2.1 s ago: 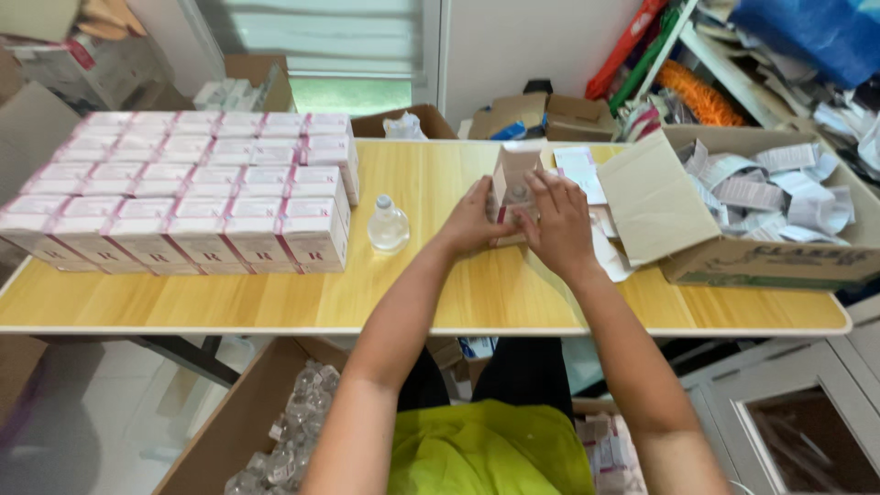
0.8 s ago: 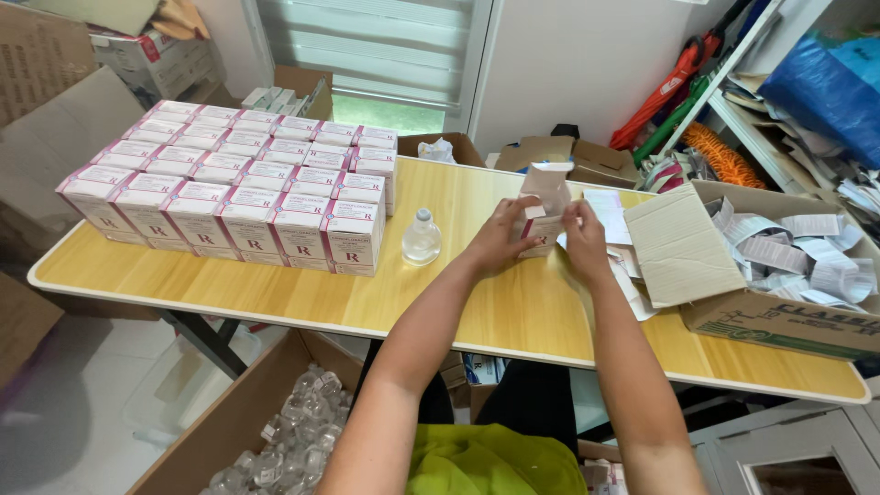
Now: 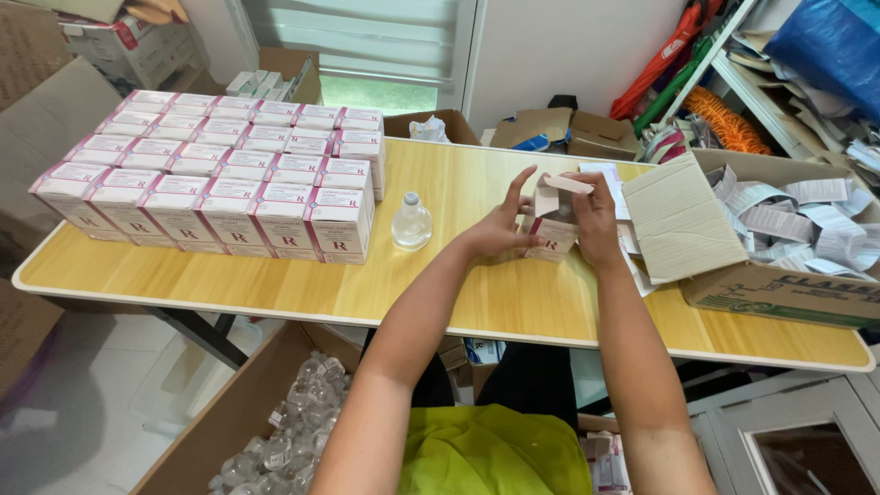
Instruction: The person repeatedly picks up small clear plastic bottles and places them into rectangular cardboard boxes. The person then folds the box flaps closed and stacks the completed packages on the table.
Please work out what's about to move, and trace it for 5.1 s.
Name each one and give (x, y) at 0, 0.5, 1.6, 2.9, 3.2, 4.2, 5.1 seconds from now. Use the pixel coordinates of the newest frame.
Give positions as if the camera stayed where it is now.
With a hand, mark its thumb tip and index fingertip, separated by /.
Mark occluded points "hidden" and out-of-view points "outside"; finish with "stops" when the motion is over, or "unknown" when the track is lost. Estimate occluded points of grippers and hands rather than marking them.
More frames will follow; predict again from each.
white and pink Rx carton: (553, 223) (547, 221) (418, 161) (402, 144) stops
small clear plastic bottle: (411, 223) (411, 223) (396, 241) (539, 221) (539, 216) hidden (496, 208)
printed paper label: hidden hidden hidden hidden hidden (538, 192) (518, 208)
left hand: (544, 246)/(535, 167) (540, 241)/(539, 174) (423, 261)/(415, 225) (547, 244)/(537, 186) (549, 238)/(541, 183) (527, 203)/(526, 167) (498, 230)/(493, 187)
right hand: (574, 190)/(569, 183) (552, 207)/(544, 201) (424, 174)/(423, 139) (682, 199)/(682, 190) (707, 226)/(711, 210) (565, 184)/(565, 174) (515, 214)/(516, 202)

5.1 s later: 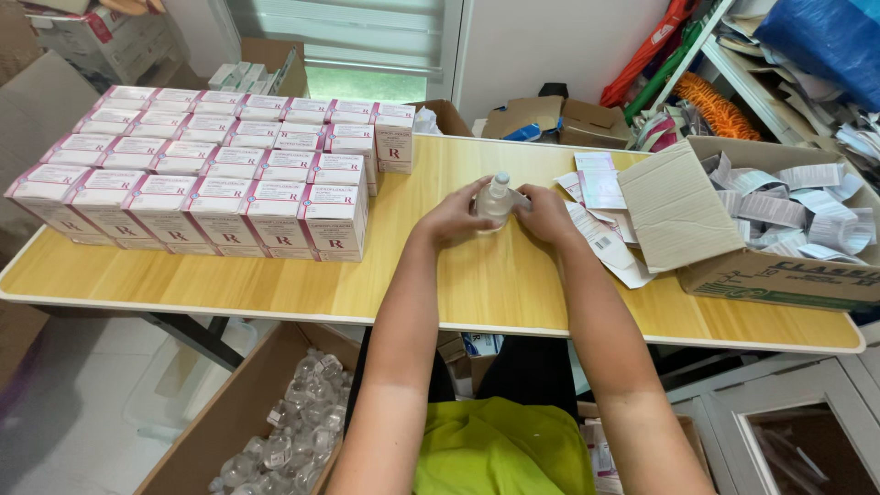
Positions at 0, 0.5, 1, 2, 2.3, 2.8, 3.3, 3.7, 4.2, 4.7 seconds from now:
small clear plastic bottle: (495, 201) (492, 190) (484, 191) (502, 183) (578, 144) (624, 136) (607, 138) (558, 156) (544, 180) (533, 192)
white and pink Rx carton: (608, 247) (608, 247) (608, 247) (608, 247) (608, 247) (584, 202) (497, 166) (513, 176) (467, 156) (479, 179)
printed paper label: (517, 201) (495, 201) (487, 203) (496, 194) (552, 147) (594, 135) (589, 138) hidden hidden hidden
left hand: (498, 224)/(491, 180) (510, 206)/(474, 174) (487, 215)/(482, 164) (467, 159)/(462, 152) (513, 205)/(506, 178) (571, 229)/(572, 222) (463, 148)/(462, 139) (536, 217)/(464, 144) (473, 166)/(463, 149) (460, 169)/(460, 149)
right hand: (514, 207)/(515, 194) (500, 216)/(505, 194) (502, 214)/(509, 213) (483, 203)/(516, 172) (550, 158)/(579, 140) (592, 152)/(625, 128) (597, 145)/(601, 137) (519, 179)/(544, 159) (529, 197)/(558, 169) (515, 223)/(548, 169)

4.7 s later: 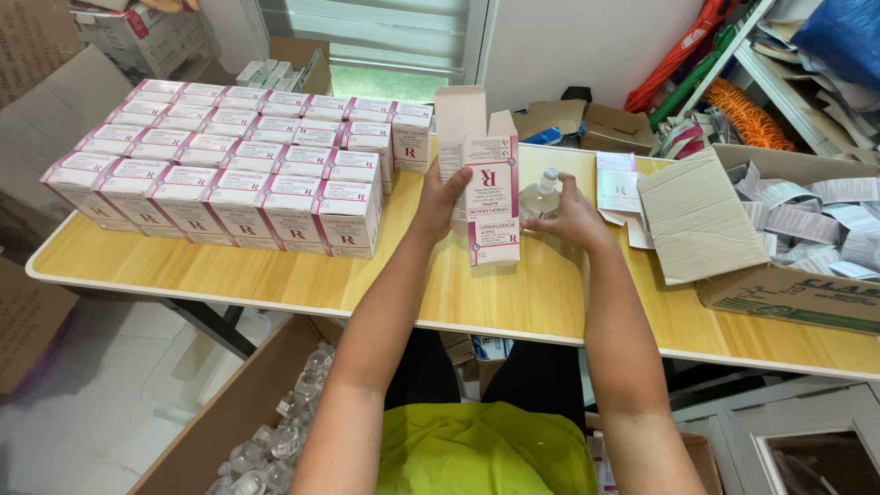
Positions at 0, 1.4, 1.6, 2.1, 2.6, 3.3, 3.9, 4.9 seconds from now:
white and pink Rx carton: (484, 182) (498, 226) (497, 227) (494, 223) (506, 177) (499, 170) (527, 174) (479, 154)
left hand: (467, 172)/(469, 151) (490, 202)/(500, 172) (494, 201)/(490, 163) (486, 182)/(499, 163) (466, 163)/(482, 160) (506, 205)/(474, 156) (524, 217)/(490, 155) (492, 193)/(445, 135)
right hand: (523, 228)/(558, 174) (538, 186)/(540, 180) (535, 190)/(535, 183) (526, 197)/(520, 170) (499, 218)/(526, 170) (515, 187)/(535, 151) (532, 181)/(543, 152) (527, 207)/(552, 185)

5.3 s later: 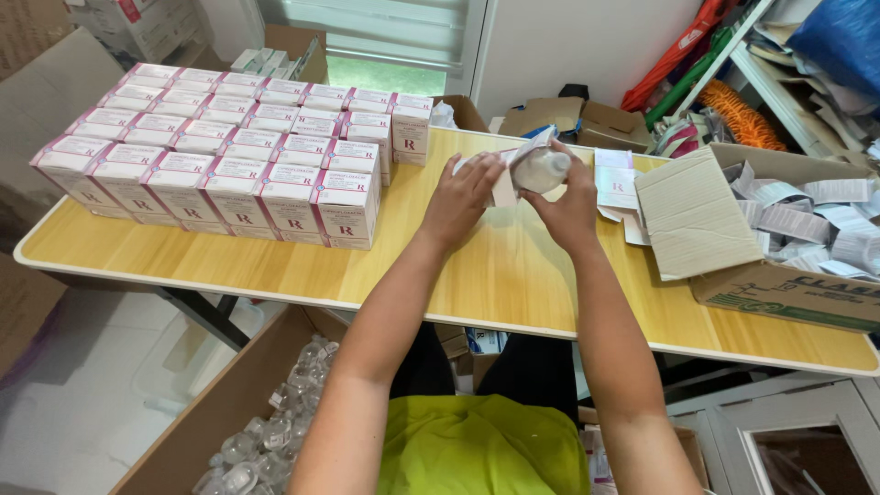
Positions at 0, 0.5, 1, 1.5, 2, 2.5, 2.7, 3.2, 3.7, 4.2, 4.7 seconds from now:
small clear plastic bottle: (540, 169) (531, 175) (521, 187) (516, 192) (515, 190) (513, 189) stops
white and pink Rx carton: (509, 172) (505, 179) (502, 185) (499, 188) (498, 186) (498, 185) (498, 186) (497, 183) (497, 179) (529, 186) (515, 179)
left hand: (487, 199)/(499, 161) (487, 202)/(499, 165) (489, 205)/(490, 164) (487, 204)/(488, 163) (478, 200)/(486, 164) (487, 198)/(484, 162) (487, 199)/(485, 161) (484, 195)/(484, 160) (489, 199)/(483, 158) (499, 205)/(504, 169) (507, 214)/(496, 164)
right hand: (521, 194)/(554, 144) (516, 204)/(542, 145) (511, 212)/(523, 167) (504, 212)/(518, 168) (503, 213)/(515, 166) (502, 209)/(524, 167) (500, 210)/(521, 169) (496, 211)/(515, 165) (494, 209)/(514, 162) (507, 210)/(541, 161) (513, 185)/(526, 165)

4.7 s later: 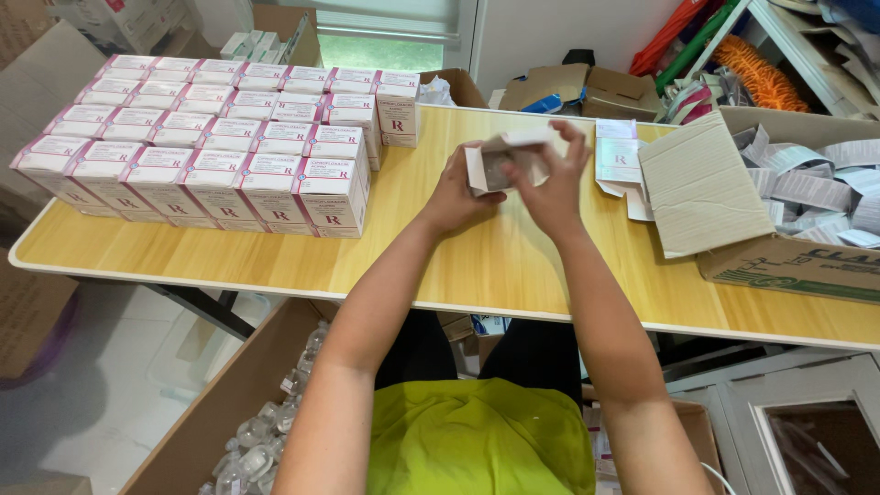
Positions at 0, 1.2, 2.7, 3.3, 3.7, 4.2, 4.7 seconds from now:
white and pink Rx carton: (509, 162) (518, 166) (508, 171) (527, 176) (512, 174) (525, 195) (509, 183)
left hand: (502, 199)/(488, 148) (509, 200)/(495, 151) (499, 198)/(492, 146) (504, 202)/(516, 167) (512, 194)/(492, 145) (515, 216)/(511, 173) (504, 195)/(486, 143)
right hand: (507, 169)/(520, 148) (541, 174)/(522, 159) (516, 182)/(504, 159) (528, 192)/(518, 172) (555, 156)/(571, 134) (571, 146)/(565, 129) (526, 181)/(520, 171)

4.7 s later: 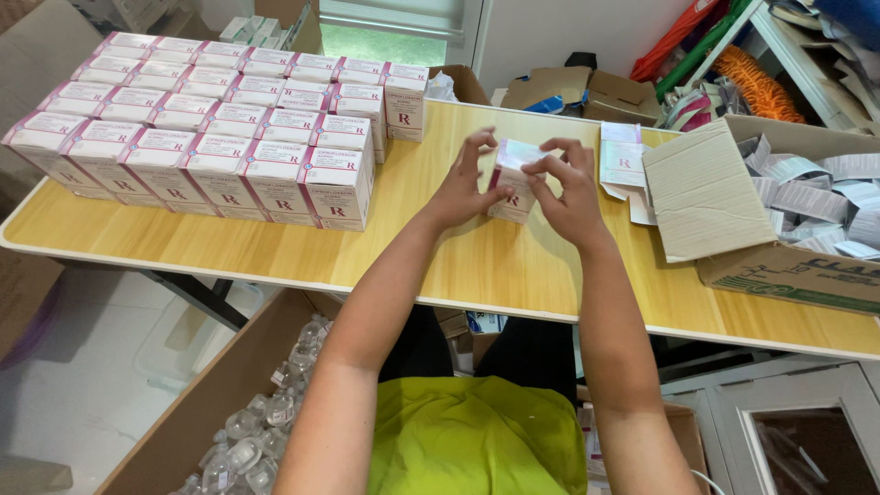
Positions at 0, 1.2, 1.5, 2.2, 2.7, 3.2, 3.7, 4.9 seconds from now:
white and pink Rx carton: (514, 182) (412, 120) (412, 115) (401, 128) (401, 128) (401, 128) (401, 128) hidden
flat white and pink Rx carton: (623, 162) (623, 162) (623, 162) (578, 199) (563, 211) (568, 214) (539, 253) hidden
printed paper label: hidden hidden hidden hidden (776, 158) (820, 134) (498, 194) hidden
left hand: (509, 193)/(493, 141) (431, 138)/(426, 119) (426, 136)/(424, 110) (511, 177)/(505, 138) (536, 239)/(549, 197) (538, 229)/(548, 193) (463, 252)/(461, 217) (220, 480)/(224, 477)
right hand: (533, 179)/(527, 170) (506, 200)/(506, 184) (505, 203)/(506, 189) (523, 222)/(536, 206) (759, 165)/(762, 154) (822, 134)/(831, 149) (504, 188)/(506, 187) (230, 443)/(220, 431)

